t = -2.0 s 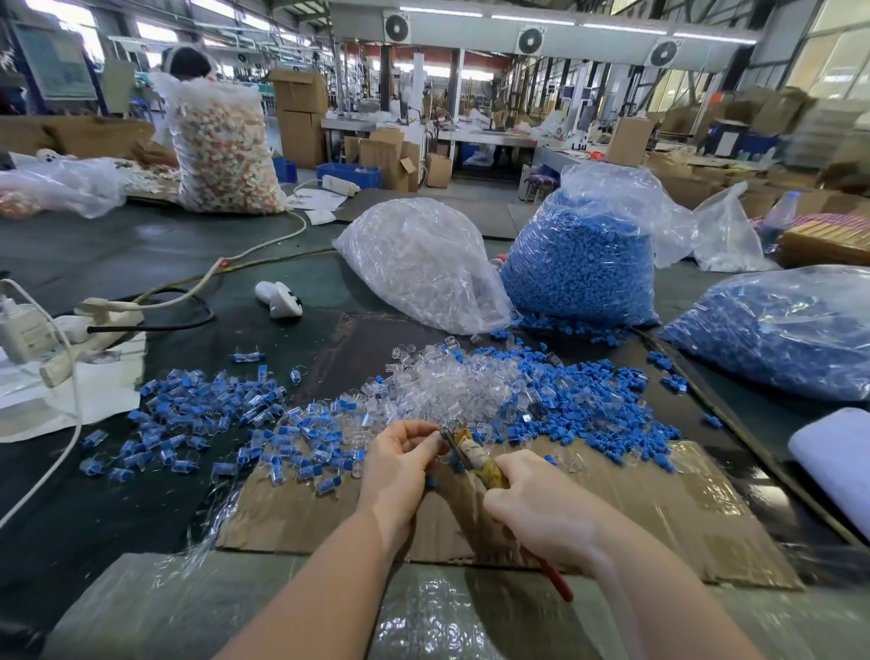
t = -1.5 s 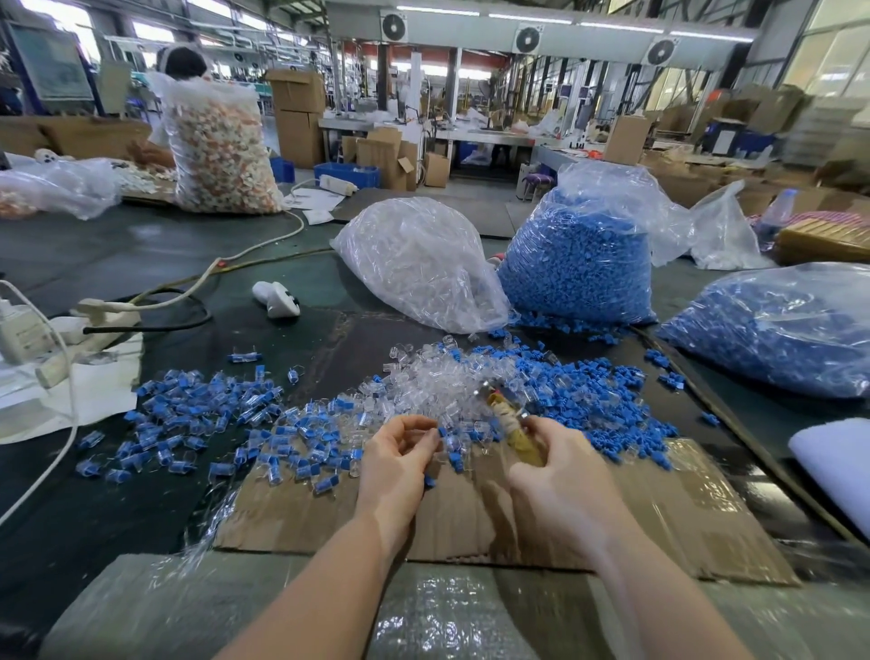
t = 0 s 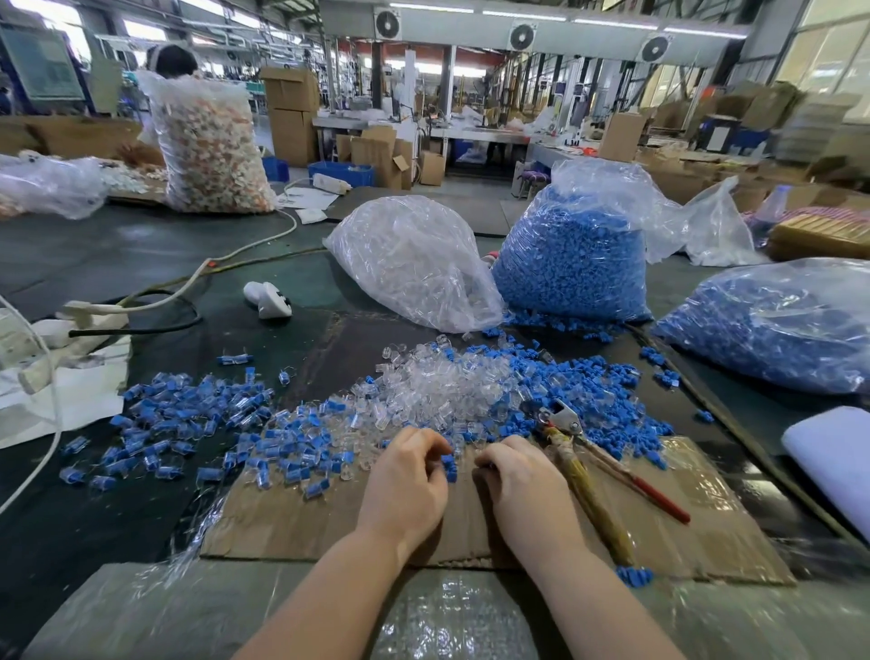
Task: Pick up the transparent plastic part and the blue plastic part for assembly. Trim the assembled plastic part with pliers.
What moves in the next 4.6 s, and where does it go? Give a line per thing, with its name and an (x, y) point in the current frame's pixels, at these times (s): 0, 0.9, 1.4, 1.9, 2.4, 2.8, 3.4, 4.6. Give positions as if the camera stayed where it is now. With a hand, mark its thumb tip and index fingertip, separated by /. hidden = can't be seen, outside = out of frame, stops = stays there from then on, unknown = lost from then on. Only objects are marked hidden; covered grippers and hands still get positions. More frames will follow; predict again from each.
pliers with yellow and red handles: (593, 472) (593, 472) (593, 472) (593, 472) (593, 472) (593, 472) (593, 472) (476, 461)
small blue and clear plastic part: hidden hidden (460, 469) (461, 458) (461, 463) (459, 464) (458, 465) (432, 431)
left hand: (439, 455)/(453, 443) (443, 454)/(445, 455) (459, 473)/(465, 468) (450, 457)/(454, 454) (455, 469)/(458, 457) (448, 462)/(459, 456) (455, 466)/(458, 461) (426, 437)/(428, 430)
right hand: (487, 453)/(477, 459) (491, 456)/(482, 453) (463, 477)/(460, 469) (474, 461)/(472, 463) (464, 470)/(471, 480) (458, 477)/(457, 449) (456, 481)/(454, 456) (476, 455)/(491, 499)

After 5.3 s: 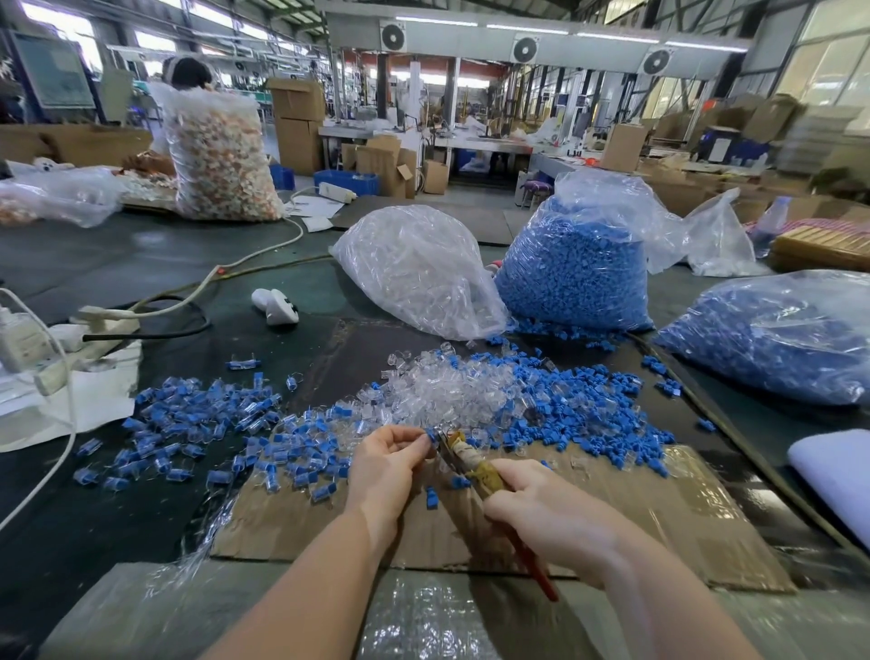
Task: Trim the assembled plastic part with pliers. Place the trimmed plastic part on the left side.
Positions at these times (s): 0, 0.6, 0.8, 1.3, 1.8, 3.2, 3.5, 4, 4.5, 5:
pliers with yellow and red handles: (485, 478) (483, 480) (484, 480) (546, 445) (588, 464) (605, 482) stops
left hand: (428, 438)/(429, 436) (428, 442)/(431, 437) (429, 442)/(432, 438) (432, 442)/(434, 434) (322, 415)/(325, 406) (469, 459)/(471, 425) (477, 460)/(475, 439) (455, 465)/(459, 461) (453, 468)/(456, 439) (453, 464)/(462, 451)
right hand: (481, 497)/(487, 507) (478, 497)/(475, 512) (478, 495)/(465, 498) (536, 468)/(547, 432) (565, 467)/(604, 431) (483, 473)/(473, 461) (483, 472)/(472, 463) (478, 471)/(470, 461) (481, 483)/(475, 476) (487, 473)/(478, 471)

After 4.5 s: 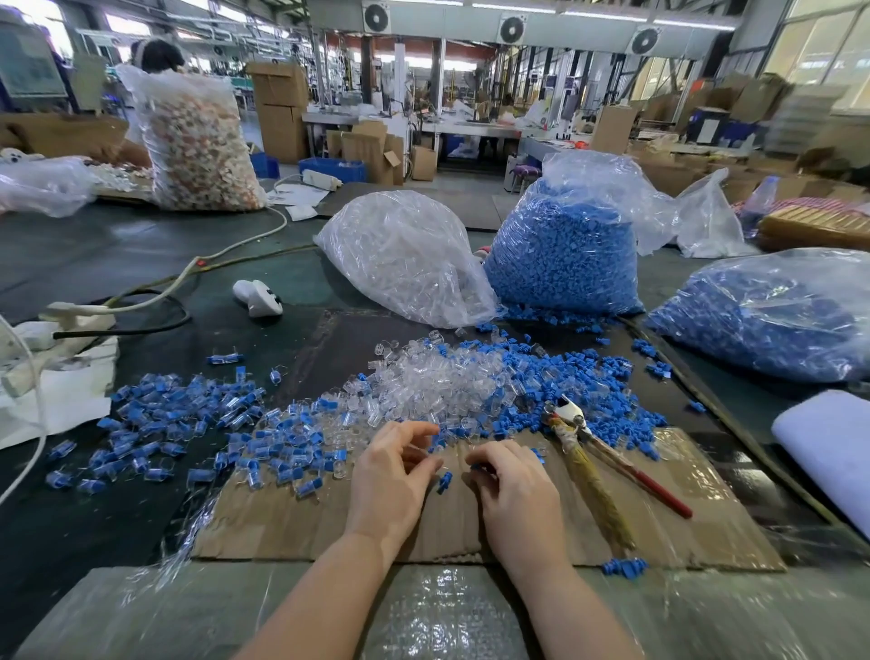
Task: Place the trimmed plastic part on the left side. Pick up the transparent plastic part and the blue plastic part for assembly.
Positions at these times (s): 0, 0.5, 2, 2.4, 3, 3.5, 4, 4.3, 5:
pliers with yellow and red handles: (595, 468) (595, 468) (595, 468) (595, 468) (595, 468) (583, 451) (483, 466) (482, 479) (479, 477)
small blue and clear plastic part: hidden (464, 458) (457, 462) (457, 464) (455, 462) (451, 454) (435, 433) (430, 432) (428, 429)
left hand: (441, 458)/(444, 429) (441, 454)/(450, 441) (451, 461)/(461, 452) (452, 464)/(460, 455) (451, 461)/(456, 453) (445, 457)/(451, 447) (428, 440)/(433, 431) (422, 438)/(428, 430) (421, 434)/(424, 426)
right hand: (470, 472)/(464, 466) (475, 463)/(467, 461) (459, 472)/(449, 449) (456, 474)/(446, 451) (472, 469)/(470, 440) (575, 460)/(611, 458) (478, 479)/(509, 505) (484, 515)/(487, 512) (489, 512)/(482, 505)

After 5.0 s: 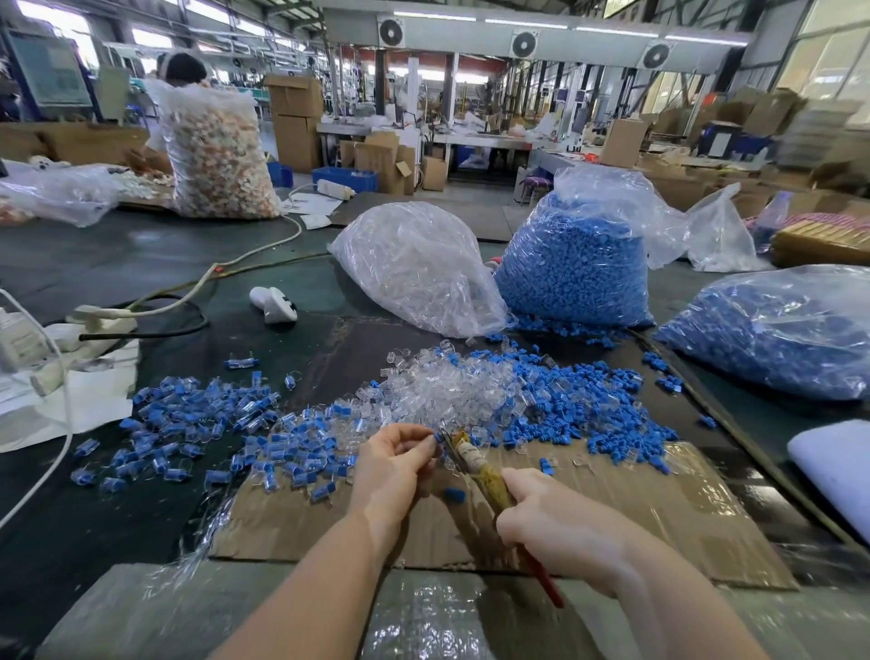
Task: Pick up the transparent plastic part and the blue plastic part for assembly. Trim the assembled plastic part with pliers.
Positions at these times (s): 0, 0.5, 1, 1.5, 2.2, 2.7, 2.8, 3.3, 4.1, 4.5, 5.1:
pliers with yellow and red handles: (492, 486) (488, 483) (491, 484) (487, 484) (577, 464) (571, 461) (595, 477) stops
left hand: (433, 442)/(436, 434) (429, 442)/(433, 435) (432, 444)/(436, 437) (432, 448)/(435, 438) (386, 413)/(389, 394) (339, 413)/(337, 393) (381, 422)/(383, 406) (441, 448)/(443, 431) (455, 455)/(464, 429) (457, 457)/(465, 442) (466, 465)/(471, 453)
right hand: (500, 522)/(494, 514) (502, 521)/(484, 512) (498, 518)/(475, 507) (486, 497)/(469, 500) (553, 475)/(584, 427) (551, 466)/(580, 417) (522, 461)/(533, 417) (456, 461)/(462, 462) (474, 465)/(473, 463) (477, 462)/(471, 454) (492, 474)/(475, 443)

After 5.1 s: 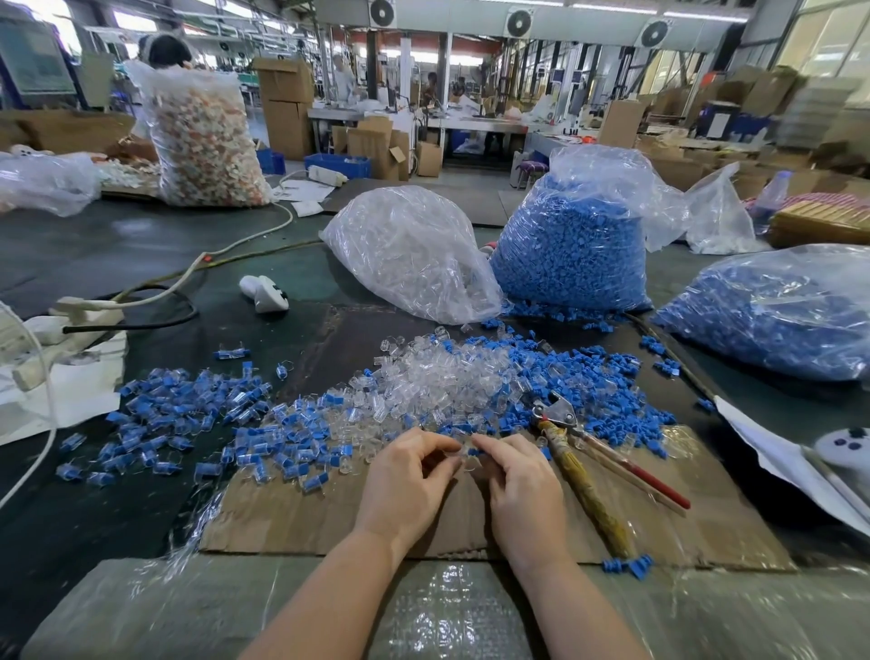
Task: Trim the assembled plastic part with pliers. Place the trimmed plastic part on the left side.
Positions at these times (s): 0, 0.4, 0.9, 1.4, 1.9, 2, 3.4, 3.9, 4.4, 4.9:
pliers with yellow and red handles: (590, 464) (590, 464) (590, 464) (590, 464) (590, 464) (590, 464) (486, 467) (484, 467) (484, 468) (586, 446)
small blue and clear plastic part: (468, 453) (460, 453) (460, 458) (457, 458) (457, 453) (456, 452) (433, 421) (432, 423) (429, 426) hidden
left hand: (461, 453)/(466, 440) (446, 453)/(459, 445) (451, 456)/(462, 451) (448, 455)/(462, 450) (453, 453)/(458, 447) (450, 453)/(455, 447) (430, 425)/(429, 417) (429, 429)/(429, 421) (425, 428)/(428, 420) (439, 434)/(447, 424)
right hand: (487, 461)/(470, 430) (464, 457)/(466, 464) (454, 463)/(460, 466) (451, 469)/(451, 453) (479, 464)/(481, 435) (501, 458)/(514, 425) (489, 490)/(487, 497) (488, 485)/(485, 493) (478, 500)/(460, 490) (564, 454)/(602, 427)

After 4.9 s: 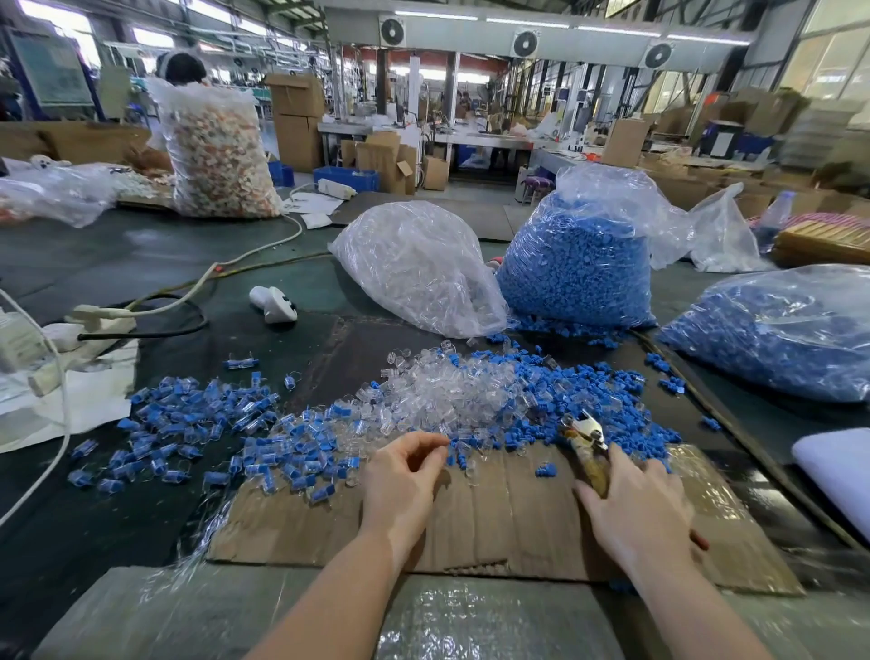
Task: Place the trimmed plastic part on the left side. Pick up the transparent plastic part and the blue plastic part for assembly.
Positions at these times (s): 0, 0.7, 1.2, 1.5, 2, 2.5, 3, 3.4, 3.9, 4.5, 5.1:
pliers with yellow and red handles: (593, 463) (609, 483) (609, 483) (609, 483) (609, 483) (609, 483) (609, 483) (609, 483) (609, 483) (586, 456) (555, 445)
small blue and clear plastic part: hidden hidden hidden hidden (492, 470) (480, 467) (473, 473) (477, 474) (473, 474) (464, 463) (456, 447)
left hand: (446, 448)/(455, 438) (323, 409)/(325, 405) (430, 439)/(437, 425) (482, 465)/(487, 432) (467, 467)/(477, 454) (456, 463)/(471, 454) (462, 467)/(474, 464) (468, 474)/(481, 472) (464, 468)/(481, 463) (459, 464)/(463, 457) (448, 452)/(449, 444)
right hand: (570, 470)/(608, 444) (544, 459)/(534, 438) (537, 461)/(517, 448) (509, 464)/(495, 452) (497, 472)/(494, 470) (489, 470)/(488, 477) (477, 481)/(485, 494) (474, 479)/(484, 494) (471, 483)/(472, 466) (554, 463)/(597, 432) (545, 450)/(562, 481)

